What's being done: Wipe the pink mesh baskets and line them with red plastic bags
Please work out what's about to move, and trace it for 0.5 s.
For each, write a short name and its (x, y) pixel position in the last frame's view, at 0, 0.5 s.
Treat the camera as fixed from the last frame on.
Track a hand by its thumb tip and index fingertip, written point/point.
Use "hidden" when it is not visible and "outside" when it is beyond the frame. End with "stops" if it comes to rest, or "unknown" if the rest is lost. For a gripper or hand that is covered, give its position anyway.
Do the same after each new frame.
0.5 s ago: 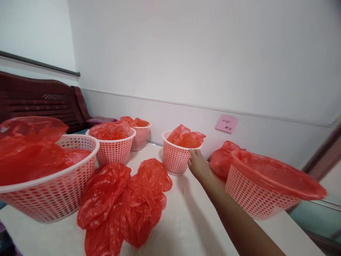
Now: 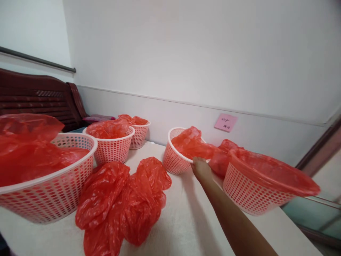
pink mesh basket: (180, 153) (216, 236)
red plastic bag: (193, 144) (229, 205)
right hand: (193, 162)/(193, 162) outside

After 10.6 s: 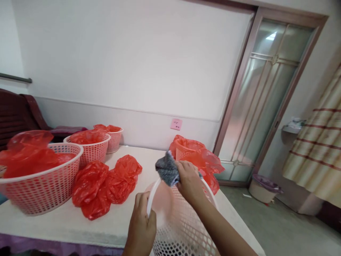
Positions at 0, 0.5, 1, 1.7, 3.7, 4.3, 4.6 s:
pink mesh basket: (180, 219) (178, 221) (166, 233) (157, 190) hidden hidden (176, 230)
grey cleaning cloth: (169, 169) (206, 194) (166, 187) (183, 219) (147, 228) (144, 236) (144, 239)
left hand: (150, 208)/(153, 194) (144, 216)/(144, 210) (151, 198)/(158, 177) (125, 208)/(116, 198) unknown
right hand: (179, 175)/(173, 164) (210, 200)/(206, 188) (181, 191)/(172, 178) (180, 213)/(181, 205) (141, 247)/(140, 216) unknown

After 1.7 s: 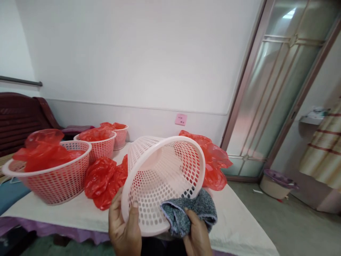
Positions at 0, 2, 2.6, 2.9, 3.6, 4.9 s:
pink mesh basket: (161, 183) hidden hidden (181, 222) (172, 216) (180, 217)
grey cleaning cloth: (189, 212) (153, 219) (152, 226) (151, 229) (158, 229) (164, 232)
right hand: (186, 206)/(186, 199) (148, 236)/(147, 207) unknown

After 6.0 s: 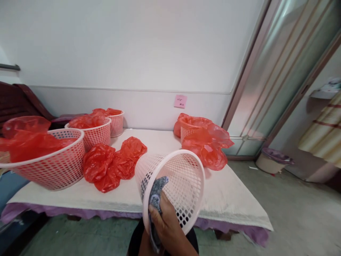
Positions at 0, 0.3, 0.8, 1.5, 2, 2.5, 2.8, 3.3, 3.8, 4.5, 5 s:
pink mesh basket: (178, 199) (178, 200) (189, 208) (172, 194) (179, 199) (187, 213) (189, 212) (184, 205) (176, 196) (168, 197) (179, 200)
grey cleaning cloth: (156, 203) (159, 201) (159, 210) (159, 206) (163, 203) (172, 200) (169, 203) (166, 209) (164, 221) (195, 213) (202, 190)
right hand: (152, 206)/(148, 194) (167, 201)/(163, 199) (158, 196)/(154, 186) (170, 220)/(163, 220) (172, 217)/(163, 206) (176, 190)/(174, 189) (172, 192)/(169, 187) (167, 195)/(164, 186) (181, 228)/(171, 222) (215, 222)/(207, 204) (207, 182)/(204, 182)

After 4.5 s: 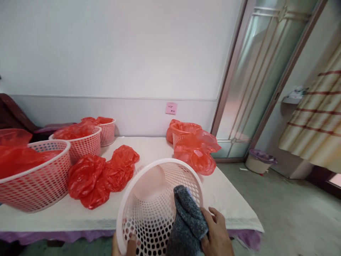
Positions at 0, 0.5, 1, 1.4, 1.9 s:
pink mesh basket: (159, 208) (168, 211) (166, 224) (155, 216) (158, 227)
grey cleaning cloth: (186, 222) (190, 197) (169, 193) (171, 215) (124, 237)
right hand: (206, 230)/(198, 211) (194, 189)/(192, 189) (178, 187)/(175, 187) (176, 199)/(174, 190) outside/(116, 255)

